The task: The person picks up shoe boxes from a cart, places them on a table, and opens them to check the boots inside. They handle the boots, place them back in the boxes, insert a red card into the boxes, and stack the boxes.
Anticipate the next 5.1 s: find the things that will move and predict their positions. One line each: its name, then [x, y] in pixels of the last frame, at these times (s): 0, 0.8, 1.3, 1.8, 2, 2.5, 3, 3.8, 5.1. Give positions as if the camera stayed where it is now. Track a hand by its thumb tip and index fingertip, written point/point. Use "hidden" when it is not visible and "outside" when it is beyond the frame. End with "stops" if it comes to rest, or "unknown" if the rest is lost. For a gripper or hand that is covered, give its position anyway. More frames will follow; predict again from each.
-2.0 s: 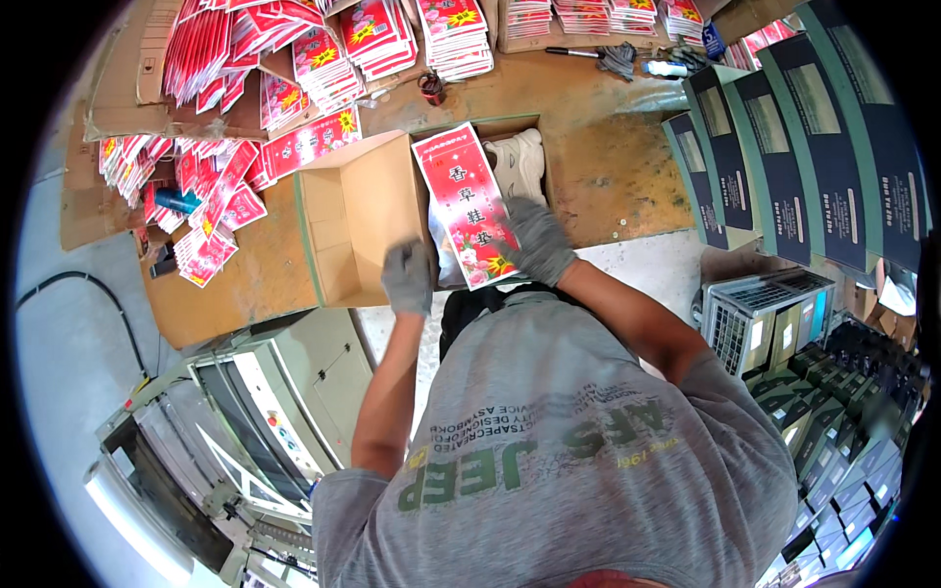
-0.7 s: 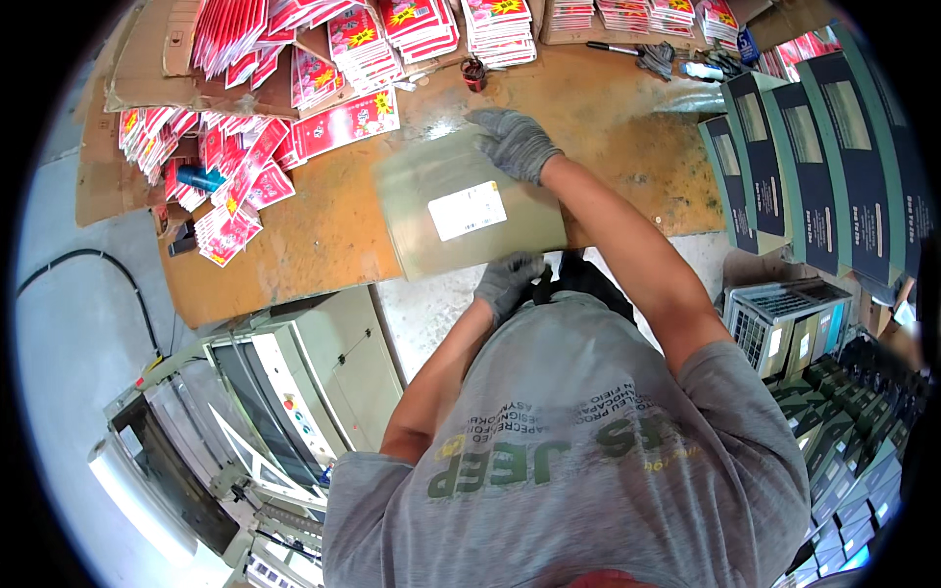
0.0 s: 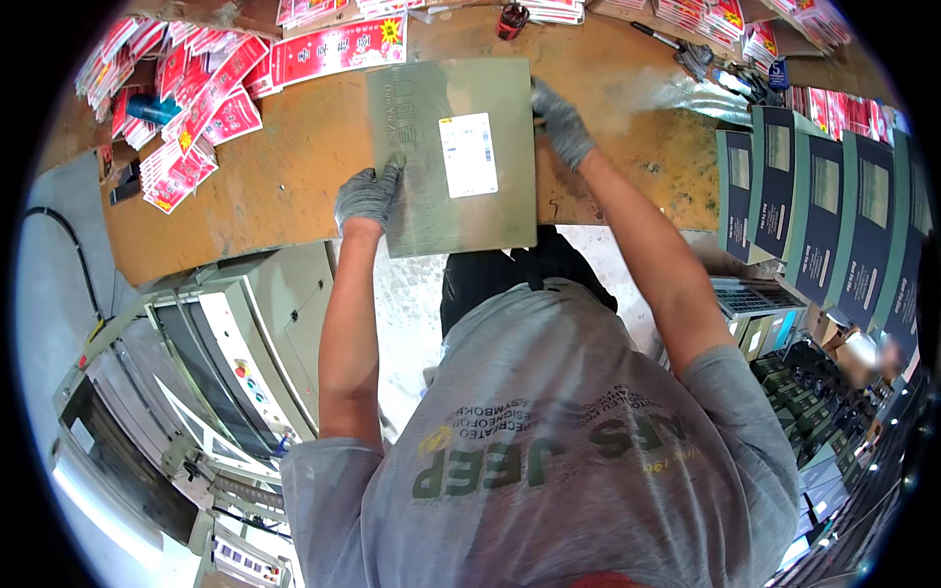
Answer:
olive green shoe box: [453, 156] [461, 156] [460, 154] [463, 153] [457, 155] [454, 163] [453, 158] [454, 157] [512, 221]
red tape dispenser: [512, 21] [546, 38] [468, 82] [605, 121] [592, 87] [538, 38] stops
left hand: [402, 162]/[380, 180] [408, 166]/[394, 180] [413, 159]/[400, 172] [411, 163]/[398, 175] [406, 164]/[394, 177] [402, 169]/[388, 187] [402, 167]/[392, 186] [409, 205]/[410, 197] [438, 263]/[454, 234]
right hand: [530, 94]/[529, 80] [537, 50]/[552, 38] [459, 90]/[490, 69] [609, 129]/[599, 121] [577, 98]/[583, 79] [522, 60]/[537, 35] [523, 196]/[525, 162] [526, 188]/[515, 165] [587, 279]/[571, 234]

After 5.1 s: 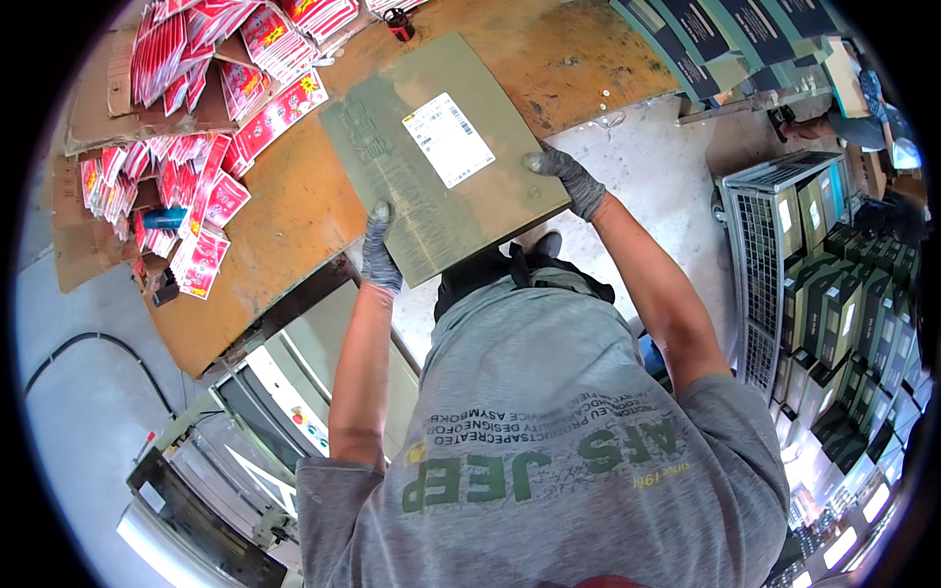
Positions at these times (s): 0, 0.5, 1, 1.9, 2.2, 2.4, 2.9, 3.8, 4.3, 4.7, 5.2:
olive green shoe box: [441, 154] [453, 192] [398, 187] [291, 199] [293, 194] [292, 202] stops
left hand: [381, 210]/[403, 192] [367, 211]/[398, 201] [299, 214]/[341, 201] [385, 222]/[366, 200] [381, 203]/[364, 182] [373, 205]/[358, 195] [362, 186]/[345, 175] [390, 145]/[408, 142] [398, 131]/[358, 125] [372, 122]/[345, 115] [402, 155]/[387, 156]
right hand: [529, 161]/[509, 142] [532, 117]/[506, 138] [422, 90]/[417, 127] [826, 87]/[825, 79] unknown

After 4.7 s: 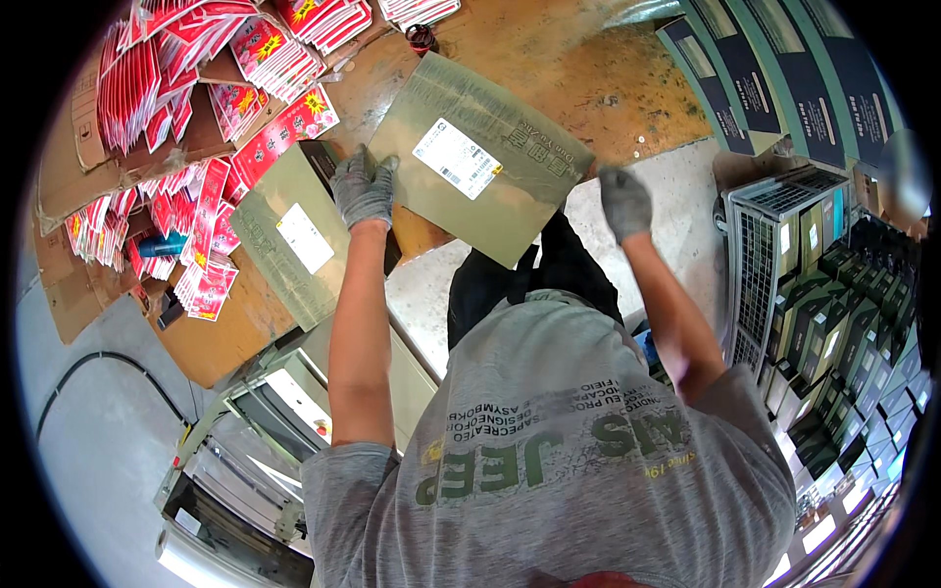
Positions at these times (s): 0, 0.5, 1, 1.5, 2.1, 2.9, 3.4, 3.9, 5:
olive green shoe box: [306, 235] [306, 235] [306, 235] [303, 230] [296, 235] [269, 173] stops
olive green shoe box: [478, 159] [487, 162] [477, 163] [477, 163] [478, 163] [450, 170] [378, 219] [397, 215] [380, 208]
white patterned tissue paper: hidden hidden hidden hidden hidden hidden [422, 208] [417, 185] [336, 229]
left hand: [394, 158]/[361, 145] [434, 211]/[414, 203] [452, 230]/[437, 234] [377, 224]/[330, 215] [398, 238]/[371, 205] [426, 254]/[337, 178] [274, 321]/[256, 319] [450, 223]/[431, 218] [426, 178]/[369, 198]
right hand: [592, 173]/[599, 170] [598, 159]/[606, 147] [560, 168]/[549, 164] [553, 179]/[545, 150] [554, 179]/[537, 149] [581, 99]/[522, 106] [642, 232]/[636, 232] [618, 233]/[612, 220] [721, 141]/[660, 106]

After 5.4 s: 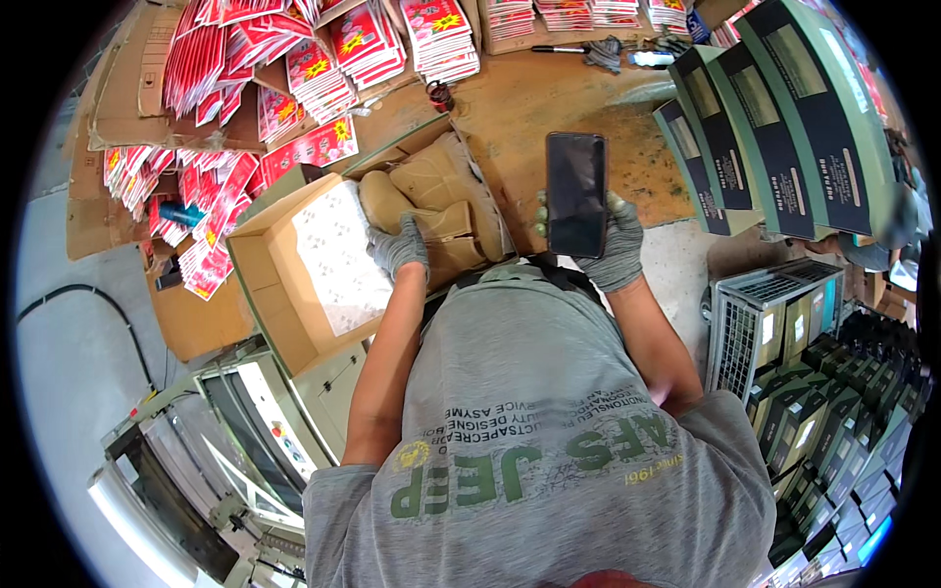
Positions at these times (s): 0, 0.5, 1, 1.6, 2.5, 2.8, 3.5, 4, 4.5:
white patterned tissue paper: [338, 257] [338, 257] [338, 257] [338, 257] [338, 257] [338, 257] [332, 235] stops
black smartphone: [575, 196] [552, 203] [519, 217] [505, 215] [536, 193] [603, 280] [598, 319] hidden hidden
left hand: [410, 214]/[365, 229] [407, 225]/[368, 219] [414, 235]/[378, 219] [419, 242]/[392, 224] [453, 240]/[413, 213] [394, 237]/[363, 220] [372, 249]/[329, 236] [373, 248]/[331, 235] [388, 253]/[347, 229]
right hand: [621, 191]/[562, 180] [604, 197]/[538, 183] [566, 210]/[507, 199] [547, 204]/[497, 194] [572, 193]/[521, 185] [617, 302]/[591, 264] [621, 333]/[588, 317] [610, 330]/[580, 313] [600, 326]/[568, 300]

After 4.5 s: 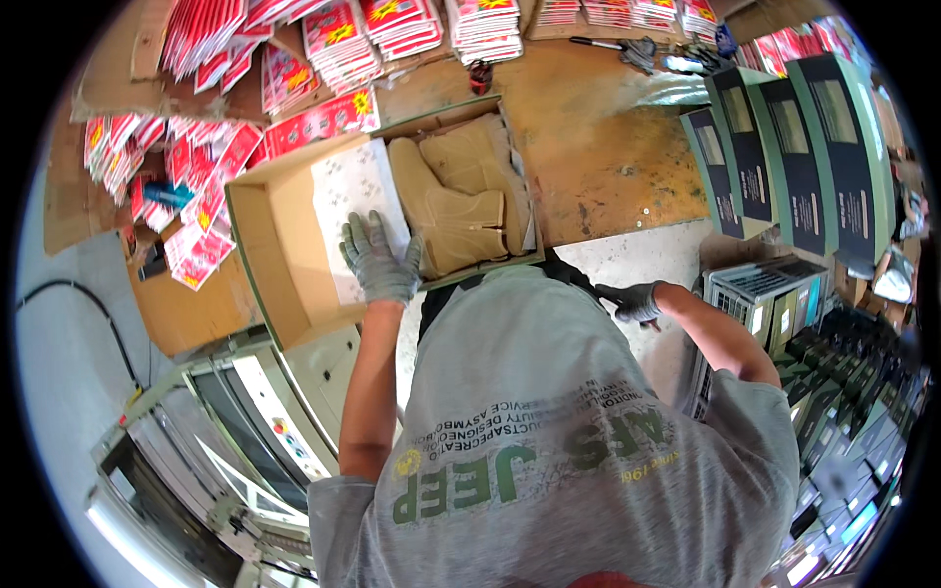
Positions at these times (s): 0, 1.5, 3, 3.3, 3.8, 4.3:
white patterned tissue paper: [353, 213] [345, 215] [362, 221] [399, 217] [383, 227] [427, 260]
tan suede boot: [441, 216] [446, 210] [633, 132] stops
tan suede boot: [475, 162] [475, 162] [488, 178] [593, 127] [580, 171] [583, 170]
left hand: [417, 239]/[371, 212] [400, 238]/[364, 210] [384, 234]/[348, 219] [291, 255]/[263, 245] [465, 241]/[451, 216] [591, 178]/[564, 154]
right hand: [628, 317]/[595, 290] [492, 200]/[481, 189] [572, 198]/[551, 190] [643, 175]/[656, 156] [609, 205]/[619, 185] [609, 173]/[615, 177]

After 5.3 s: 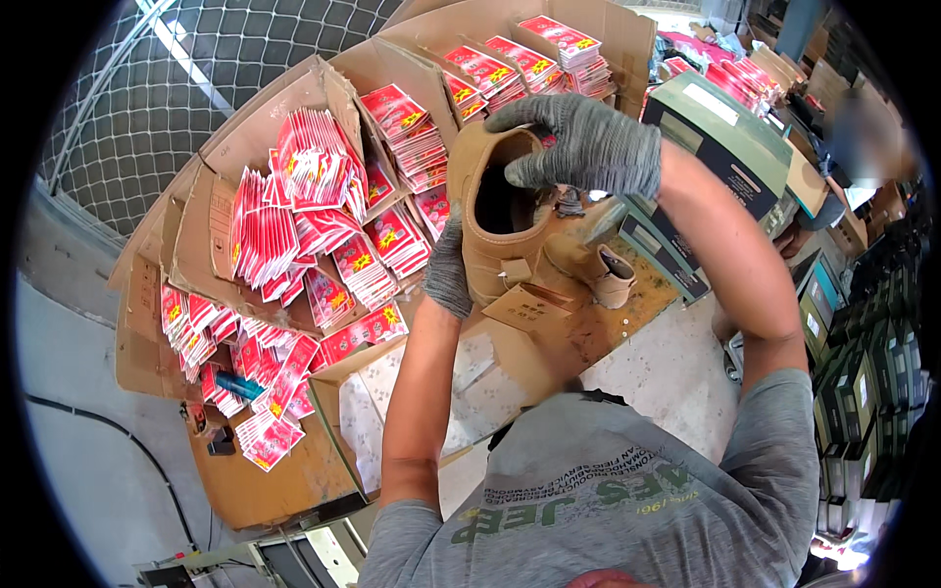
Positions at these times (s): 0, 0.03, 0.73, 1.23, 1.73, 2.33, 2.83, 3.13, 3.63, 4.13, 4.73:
tan suede boot: [591, 269] [591, 269] [591, 269] [591, 269] [591, 269] [591, 269] [591, 269] [591, 269] [591, 269] [591, 269] [567, 293]
tan suede boot: [497, 206] [499, 205] [568, 191] [594, 167] [587, 149] [590, 177] [531, 182] [486, 191] [444, 217] hidden hidden
left hand: [462, 201]/[489, 185] [464, 199]/[493, 183] [532, 171]/[566, 161] [536, 136]/[594, 137] [500, 101]/[534, 75] [630, 164]/[599, 44] [506, 187]/[528, 167] [461, 198]/[477, 178] [415, 223]/[442, 201] unknown
right hand: [509, 181]/[498, 155] [509, 173]/[494, 145] [572, 90]/[554, 53] [611, 74]/[591, 28] [625, 13]/outside [609, 75]/[581, 52] [587, 232]/[599, 232] [581, 231]/[564, 223] [512, 204]/[516, 200] [550, 320]/[540, 318] [581, 290]/[585, 259]

